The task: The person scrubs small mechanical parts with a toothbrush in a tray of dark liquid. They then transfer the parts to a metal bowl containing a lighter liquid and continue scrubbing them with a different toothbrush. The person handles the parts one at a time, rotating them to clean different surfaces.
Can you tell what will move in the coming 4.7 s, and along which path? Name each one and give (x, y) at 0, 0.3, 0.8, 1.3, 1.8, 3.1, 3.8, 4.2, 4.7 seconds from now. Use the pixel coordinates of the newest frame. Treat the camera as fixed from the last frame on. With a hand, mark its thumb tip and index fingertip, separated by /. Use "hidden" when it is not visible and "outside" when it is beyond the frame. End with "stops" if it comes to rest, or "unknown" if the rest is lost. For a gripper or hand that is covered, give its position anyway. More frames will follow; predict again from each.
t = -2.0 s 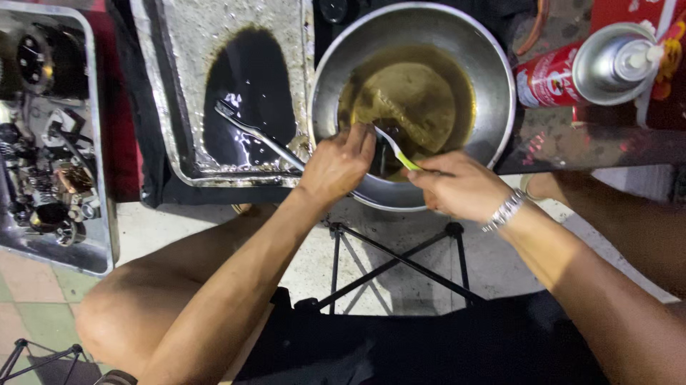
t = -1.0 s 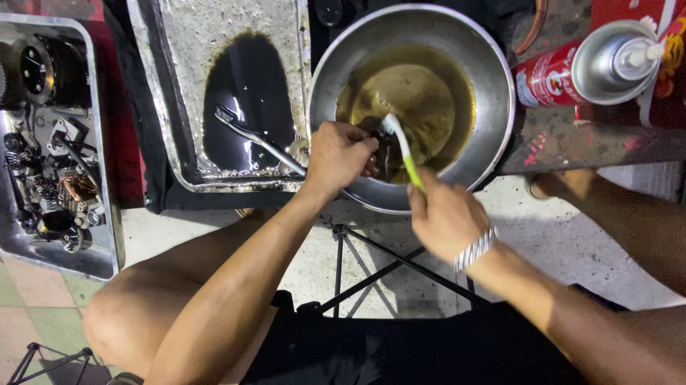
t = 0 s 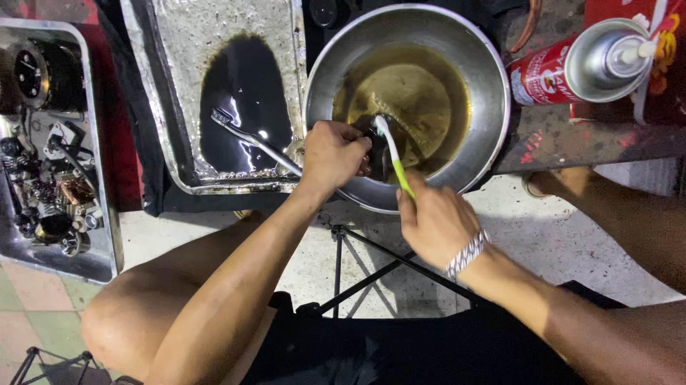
right hand: (405, 197)/(408, 180) (403, 197)/(406, 183) (401, 180)/(402, 174) (400, 198)/(405, 178) (397, 188)/(401, 171) (401, 178)/(403, 166) (395, 193)/(397, 171) (398, 179)/(402, 170) (393, 190)/(395, 174)

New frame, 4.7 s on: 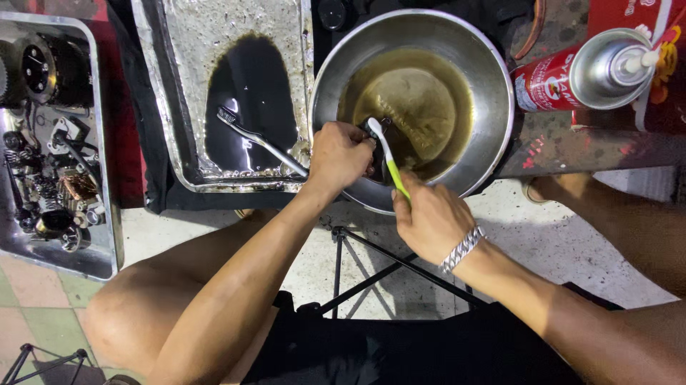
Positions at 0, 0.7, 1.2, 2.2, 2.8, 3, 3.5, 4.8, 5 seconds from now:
green and white toothbrush: (391, 164) (404, 153) (421, 137) (401, 160) (403, 154) (404, 155) (408, 146) stops
small dark metal rocker arm: (371, 134) (373, 132) (380, 119) (371, 128) (372, 125) (374, 127) (375, 124) (371, 121) (371, 118)
left hand: (370, 140)/(370, 145) (371, 138)/(371, 141) (373, 132)/(375, 129) (374, 142)/(368, 133) (378, 134)/(371, 128) (378, 135)/(371, 129) (377, 136)/(370, 135) (375, 130)/(371, 125) (377, 128)/(372, 119)
right hand: (397, 192)/(400, 176) (410, 181)/(414, 166) (426, 176)/(436, 151) (411, 191)/(418, 169) (413, 189)/(423, 160) (415, 191)/(423, 161) (418, 176)/(428, 149) (418, 189)/(430, 158) (418, 179)/(428, 150)

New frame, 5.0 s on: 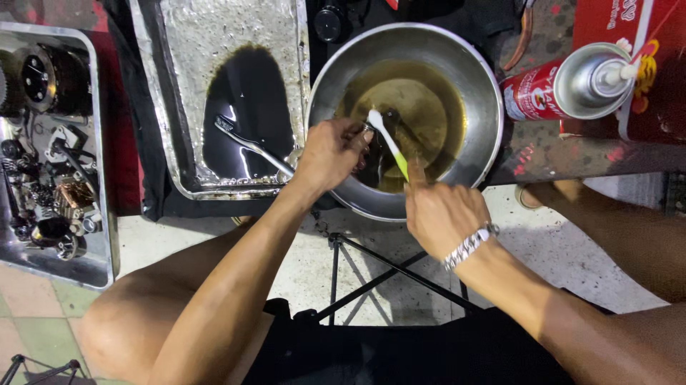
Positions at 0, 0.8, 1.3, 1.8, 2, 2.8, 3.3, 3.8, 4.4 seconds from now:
green and white toothbrush: (398, 155) (404, 148) (421, 152) (423, 154) (425, 154) (388, 179) (387, 168) (393, 170) (398, 159)
small dark metal rocker arm: (364, 127) (370, 127) (371, 136) (370, 133) (363, 129) (367, 143) (365, 142) stops
left hand: (370, 137)/(365, 128) (371, 138)/(366, 129) (370, 151)/(366, 129) (366, 144)/(368, 124) (360, 142)/(355, 123) (367, 150)/(362, 137) stops
right hand: (411, 187)/(420, 158) (415, 182)/(423, 164) (428, 184)/(440, 156) (429, 186)/(440, 174) (431, 184)/(444, 173) (399, 207)/(407, 191) (399, 198)/(407, 179) (410, 207)/(416, 188) (414, 195)/(422, 162)

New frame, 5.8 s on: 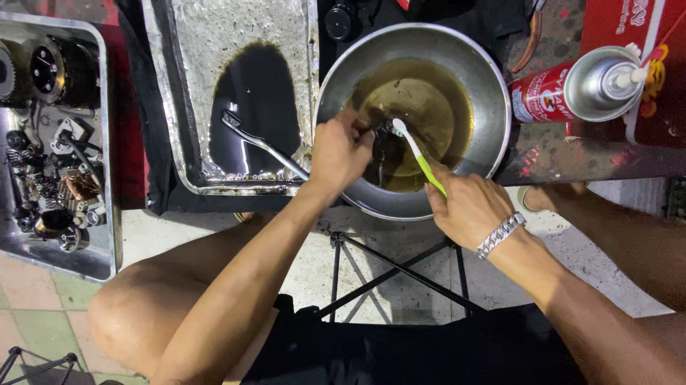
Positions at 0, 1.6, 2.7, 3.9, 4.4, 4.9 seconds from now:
green and white toothbrush: (420, 159) (421, 135) (428, 144) (432, 140) (424, 151) (419, 153)
small dark metal rocker arm: (375, 129) (371, 121) (370, 109) (371, 118) (380, 117) (383, 117)
left hand: (370, 132)/(366, 123) (359, 109)/(359, 96) (361, 112)/(362, 106) (359, 114)/(365, 113) (370, 126)/(369, 118) (377, 134)/(376, 123)
right hand: (432, 189)/(429, 161) (374, 124)/(405, 104) (447, 172)/(443, 146) (451, 168)/(442, 137) (431, 185)/(429, 157) (417, 183)/(415, 161)

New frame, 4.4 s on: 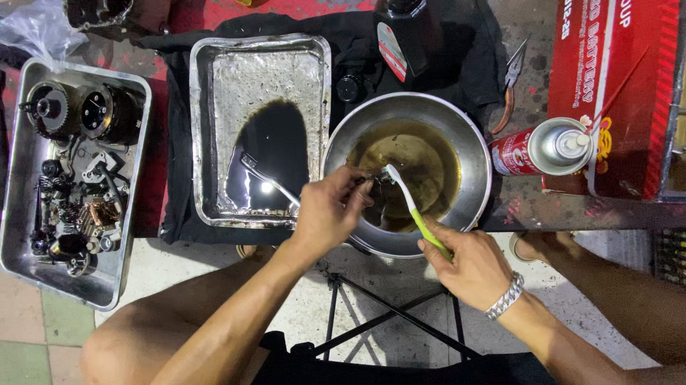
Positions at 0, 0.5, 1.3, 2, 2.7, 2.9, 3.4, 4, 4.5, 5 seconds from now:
green and white toothbrush: (415, 211) (408, 214) (424, 198) (408, 202) (416, 201) (414, 207) (427, 204) (408, 206) stops
small dark metal rocker arm: (374, 179) (377, 179) (365, 166) (378, 176) (386, 176) (372, 174) (371, 182) (376, 179) (381, 183) (378, 177)
left hand: (365, 186)/(365, 179) (371, 194)/(370, 184) (356, 161)/(361, 163) (379, 183)/(377, 172) (383, 182)/(381, 171) (374, 171)/(373, 168) (370, 194)/(362, 185) (372, 180)/(376, 188) (376, 182)/(382, 187) (370, 176)/(378, 180)
right hand: (420, 244)/(420, 217) (406, 244)/(406, 221) (426, 234)/(430, 204) (419, 237)/(420, 208) (422, 235)/(426, 210) (425, 242)/(426, 211) (434, 234)/(439, 221) (416, 229)/(420, 210) (409, 226)/(415, 210) (410, 226)/(416, 206)

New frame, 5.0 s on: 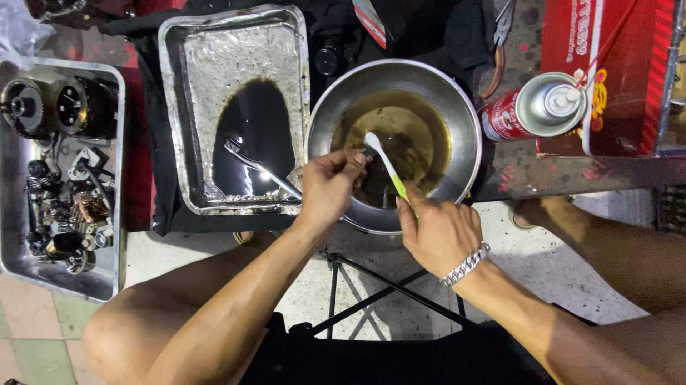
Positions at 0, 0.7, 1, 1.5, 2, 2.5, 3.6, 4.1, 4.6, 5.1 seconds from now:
green and white toothbrush: (396, 179) (394, 181) (404, 168) (398, 177) (397, 176) (418, 156) (406, 166) (402, 171) (396, 175) (409, 162)
small dark metal rocker arm: (366, 155) (362, 152) (364, 129) (365, 146) (365, 148) (367, 134) (374, 128) (372, 133) stops
left hand: (358, 154)/(366, 158) (360, 154)/(365, 157) (355, 142)/(362, 134) (360, 150)/(366, 143) (363, 152)/(369, 147) (357, 145)/(365, 140) (370, 152)/(376, 130) (368, 149)/(374, 128) (372, 152)/(379, 134) (362, 147)/(372, 136)
right hand: (400, 203)/(406, 183) (400, 205)/(409, 186) (409, 192)/(415, 177) (407, 203)/(411, 187) (406, 201)/(411, 177) (419, 182)/(427, 162) (412, 197)/(417, 177) (405, 194)/(409, 173) (404, 197)/(404, 183) (417, 188)/(421, 169)

